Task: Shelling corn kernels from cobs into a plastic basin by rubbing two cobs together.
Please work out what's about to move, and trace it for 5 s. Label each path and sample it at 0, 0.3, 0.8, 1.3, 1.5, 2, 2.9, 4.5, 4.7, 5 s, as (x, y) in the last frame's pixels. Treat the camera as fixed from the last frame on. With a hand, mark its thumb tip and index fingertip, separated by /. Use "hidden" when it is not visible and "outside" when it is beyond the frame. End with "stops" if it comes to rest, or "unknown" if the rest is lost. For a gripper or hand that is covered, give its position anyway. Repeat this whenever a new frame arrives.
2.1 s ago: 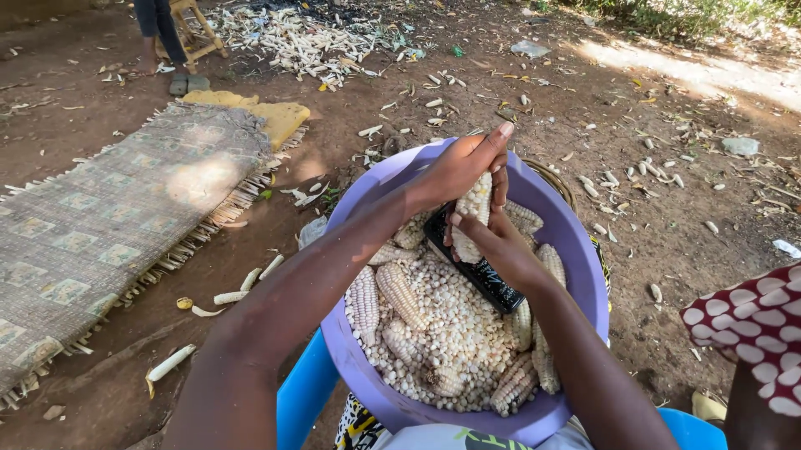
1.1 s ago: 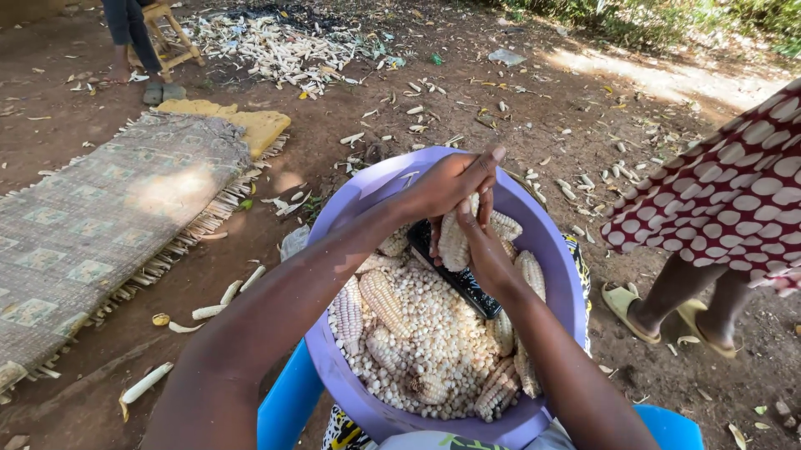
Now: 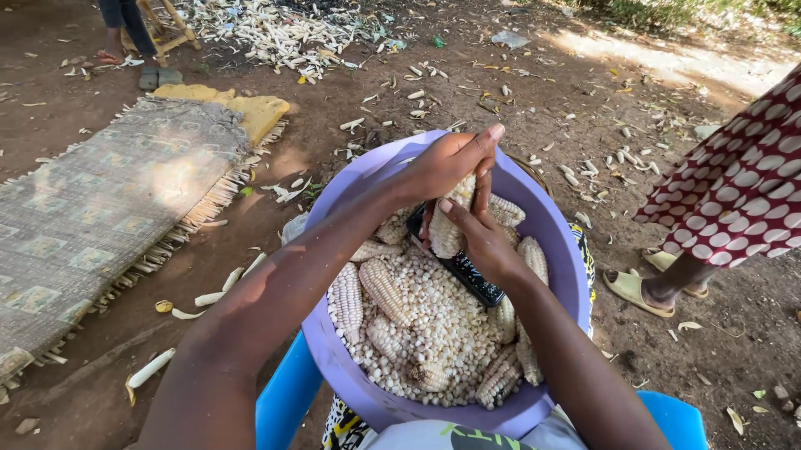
left hand: (497, 129)/(478, 177) (507, 139)/(490, 188) (510, 133)/(491, 186) (515, 130)/(504, 188) (516, 137)/(507, 192) (508, 132)/(501, 190) (492, 124)/(472, 177) unknown
right hand: (455, 207)/(449, 196) (490, 190)/(436, 210) (456, 194)/(471, 181) (472, 188)/(434, 207) (463, 188)/(430, 212) (487, 187)/(440, 202) (461, 195)/(435, 192) (416, 223)/(425, 219) (441, 206)/(442, 207) (485, 176)/(449, 187)

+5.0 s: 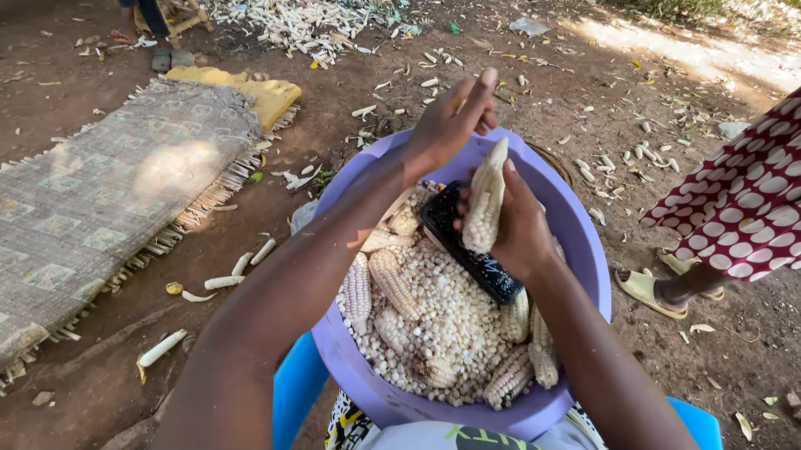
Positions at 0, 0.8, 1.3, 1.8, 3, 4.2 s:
partly shelled white corn cob: (486, 198) (474, 200) (470, 196) (467, 199) (476, 199) (461, 183)
left hand: (488, 77)/(498, 113) (532, 112)/(539, 141) (517, 91)/(522, 162) (512, 83)/(525, 152) (503, 97)/(512, 154) (472, 71)/(488, 130)
right hand: (508, 165)/(469, 175) (485, 187)/(443, 207) (456, 211)/(438, 213) (483, 202)/(438, 212) (457, 204)/(446, 209) (451, 215)/(447, 182)

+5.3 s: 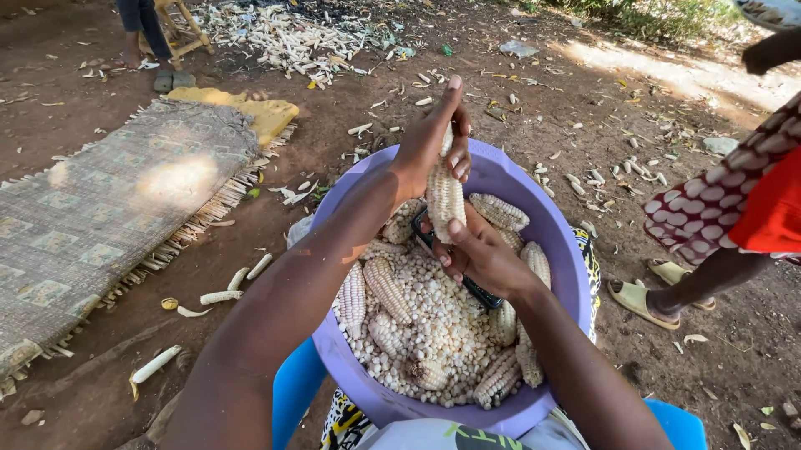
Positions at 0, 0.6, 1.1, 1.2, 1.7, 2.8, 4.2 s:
partly shelled white corn cob: (444, 188) (441, 182) (446, 189) (447, 194) (446, 191) (460, 194) (456, 214)
left hand: (456, 85)/(467, 133) (446, 77)/(459, 123) (459, 94)/(467, 138) (461, 94)/(468, 137) (460, 91)/(465, 140) (473, 103)/(478, 155) (484, 114)/(496, 147)
right hand: (453, 223)/(438, 213) (463, 222)/(435, 207) (426, 243)/(429, 214) (436, 246)/(429, 211) (428, 235)/(431, 211) (438, 225)/(448, 208) (456, 207)/(439, 206)

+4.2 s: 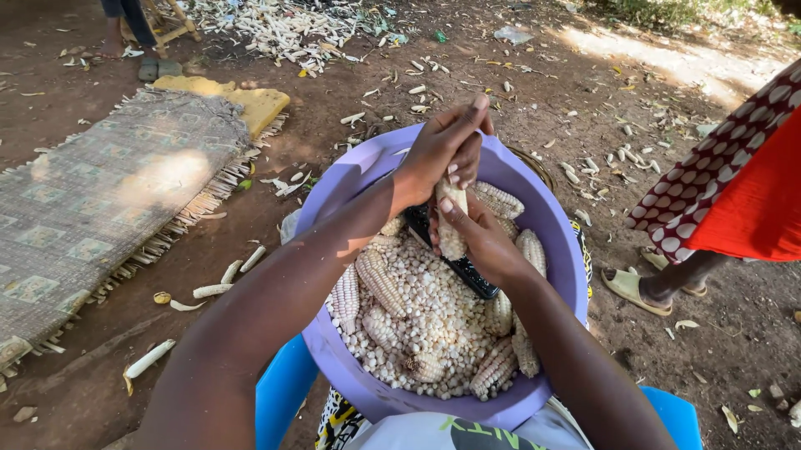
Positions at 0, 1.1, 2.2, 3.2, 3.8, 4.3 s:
left hand: (479, 99)/(491, 134) (489, 101)/(509, 140) (475, 95)/(501, 133) (486, 107)/(503, 132) (471, 92)/(496, 131) (477, 94)/(511, 139)
right hand: (451, 196)/(433, 195) (467, 188)/(433, 211) (460, 184)/(432, 207) (459, 182)/(436, 200) (443, 208)/(421, 193) (456, 199)/(435, 201)

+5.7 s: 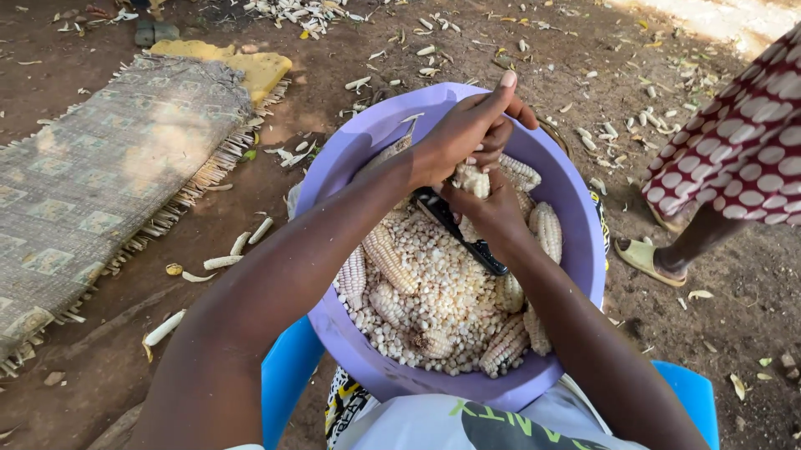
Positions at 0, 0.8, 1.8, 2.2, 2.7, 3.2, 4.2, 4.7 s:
left hand: (506, 76)/(529, 127) (494, 64)/(520, 115) (487, 63)/(517, 109) (483, 54)/(516, 97) (483, 60)/(525, 110) (479, 50)/(524, 100) (484, 56)/(523, 114) (478, 77)/(503, 130)
right hand: (442, 189)/(455, 170) (445, 180)/(466, 152) (451, 177)/(459, 163) (469, 165)/(445, 164) (459, 164)/(445, 168) (441, 179)/(464, 150) (468, 181)/(438, 190) (438, 194)/(444, 200)

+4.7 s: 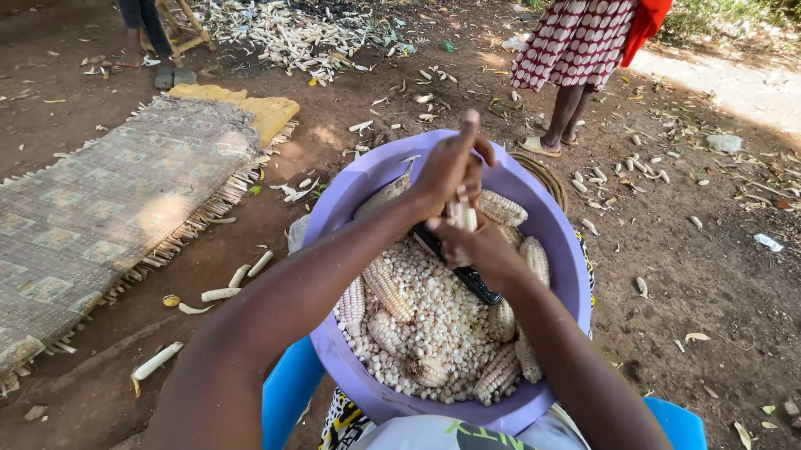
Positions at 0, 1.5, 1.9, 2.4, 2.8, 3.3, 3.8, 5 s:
partly shelled white corn cob: (462, 214) (451, 197) (448, 187) (459, 197) (443, 178) (447, 180) (446, 173) (442, 166)
left hand: (474, 122)/(497, 168) (444, 90)/(470, 138) (432, 80)/(462, 128) (446, 91)/(470, 139) (418, 71)/(450, 116) (418, 72)/(450, 121) (411, 66)/(445, 110) (397, 60)/(430, 102)
right hand: (438, 224)/(443, 230) (434, 228)/(437, 212) (448, 215)/(440, 213) (432, 223)/(444, 205) (465, 205)/(443, 202) (437, 225)/(444, 206) (492, 188)/(429, 213) (456, 221)/(437, 211)

